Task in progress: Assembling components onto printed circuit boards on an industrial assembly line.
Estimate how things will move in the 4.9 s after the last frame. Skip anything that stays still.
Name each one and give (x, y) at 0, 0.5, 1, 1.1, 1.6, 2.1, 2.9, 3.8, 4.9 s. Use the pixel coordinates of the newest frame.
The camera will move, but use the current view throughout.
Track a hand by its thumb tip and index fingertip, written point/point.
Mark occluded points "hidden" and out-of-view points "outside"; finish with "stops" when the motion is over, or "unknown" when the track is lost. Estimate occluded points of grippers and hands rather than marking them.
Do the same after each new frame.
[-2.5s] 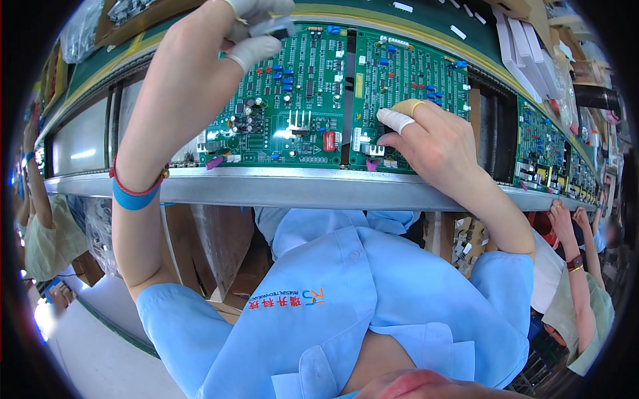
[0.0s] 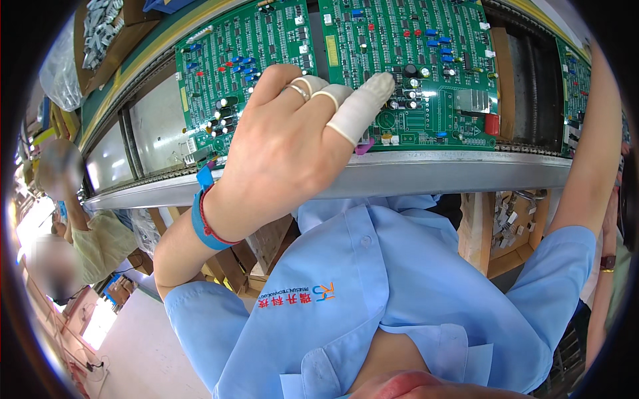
black block component: hidden hidden hidden outside (219, 118) (223, 123) (231, 131) stops
small silver heatsink: hidden hidden hidden hidden hidden (149, 120) (206, 140) (218, 146) (218, 146)
left hand: (336, 114)/(381, 79) (93, 46)/(93, 38) (127, 11)/(125, 9) (113, 23)/(111, 23) (82, 109)/(82, 99) (146, 131)/(143, 110) (201, 149)/(195, 138) (181, 262)/(177, 259) (184, 257)/(178, 254)

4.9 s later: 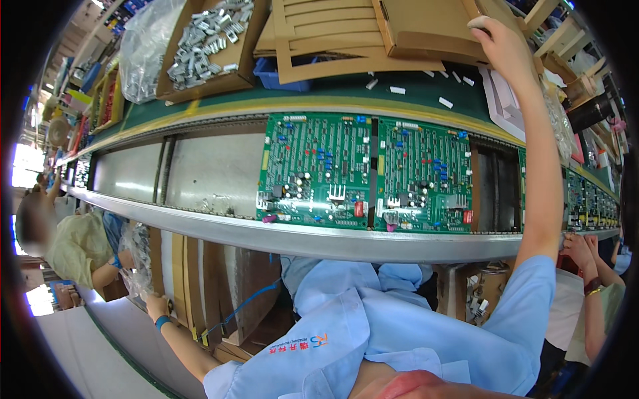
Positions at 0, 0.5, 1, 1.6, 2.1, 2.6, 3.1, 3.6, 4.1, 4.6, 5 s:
shallow cardboard box with lid: (439, 25) (430, 13) (420, 5) outside outside outside outside outside outside (389, 0) (386, 3)
bunch of dark capacitors: hidden hidden (452, 54) (433, 58) (409, 49) (413, 40) (406, 33) (397, 24) (407, 18) (475, 47) (445, 72)
left hand: (159, 298)/(152, 294) (198, 137)/(192, 102) (385, 24)/(359, 25) (401, 15)/(395, 17) (390, 10)/(385, 13) (394, 8)/(385, 7) (378, 8)/(378, 14) (377, 1)/(378, 8) (378, 4)/(380, 10) outside/(347, 4) (344, 15)/(347, 15)
right hand: (468, 26)/(468, 17) (417, 36)/(419, 21) (421, 77)/(412, 63) (451, 40)/(471, 42) (417, 39)/(438, 38) (400, 31)/(417, 30) (384, 45)/(397, 40) (395, 30)/(390, 29) (402, 30)/(399, 25) (469, 59)/(464, 48) (451, 84)/(451, 65)

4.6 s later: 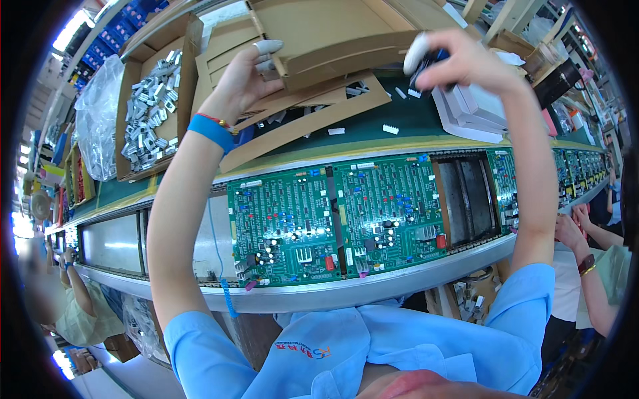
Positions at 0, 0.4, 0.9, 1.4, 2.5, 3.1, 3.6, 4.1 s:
shallow cardboard box with lid: (329, 30) (328, 36) (330, 37) (332, 37) (85, 351) outside outside (264, 397)
bunch of dark capacitors: (429, 66) (402, 90) (394, 103) stops
few dark capacitors: hidden (382, 63) (370, 72) (340, 73) hidden hidden hidden (403, 71)
left hand: (278, 42)/(287, 43) (283, 63)/(288, 58) (293, 71)/(284, 60) (282, 66)/(288, 64) outside/(115, 388) outside outside (134, 315)/(119, 303)
right hand: (425, 82)/(418, 69) (411, 102)/(410, 81) (364, 75)/(376, 54) (331, 93)/(340, 84) (410, 74)/(406, 63) (401, 53)/(397, 46) (410, 76)/(399, 60) (405, 73)/(403, 60)

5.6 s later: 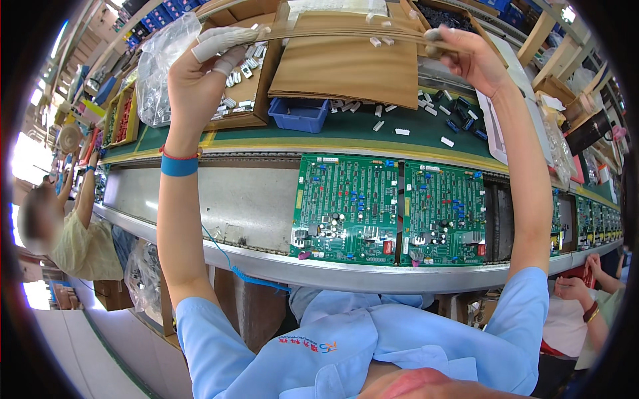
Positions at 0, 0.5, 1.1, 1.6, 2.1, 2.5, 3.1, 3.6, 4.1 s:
slotted cardboard divider: (334, 33) (323, 26) (394, 19) (352, 26) (110, 113) (91, 298) outside outside hidden
stack of flat cardboard sheets: (344, 68) (344, 68) (344, 68) (344, 68) (344, 68) (344, 68) (344, 68) (344, 68) (333, 84)
handful of white connectors: (379, 38) (379, 38) (379, 38) (379, 38) (356, 41) (377, 59) (407, 90) (429, 118) (410, 125)
left hand: (238, 50)/(247, 34) (210, 22)/outside (245, 40)/(222, 11) (301, 37)/(290, 32) (116, 190)/(115, 172) (127, 330)/(127, 324) outside outside (136, 227)/(117, 214)
right hand: (453, 22)/(434, 30) (438, 33)/(427, 36) (432, 37)/(433, 52) (419, 49)/(409, 58) (340, 51)/(362, 19) (347, 42)/(348, 36) (425, 32)/(424, 26) (420, 81)/(416, 88) (405, 73)/(419, 89)

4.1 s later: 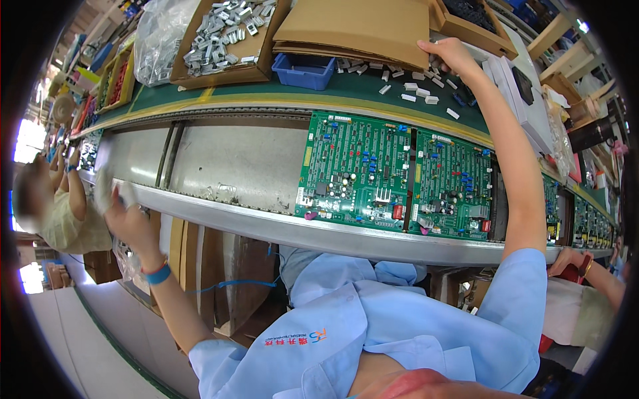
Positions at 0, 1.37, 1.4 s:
left hand: (124, 183)/(105, 170) (303, 22)/(275, 26) (300, 19)/(274, 28)

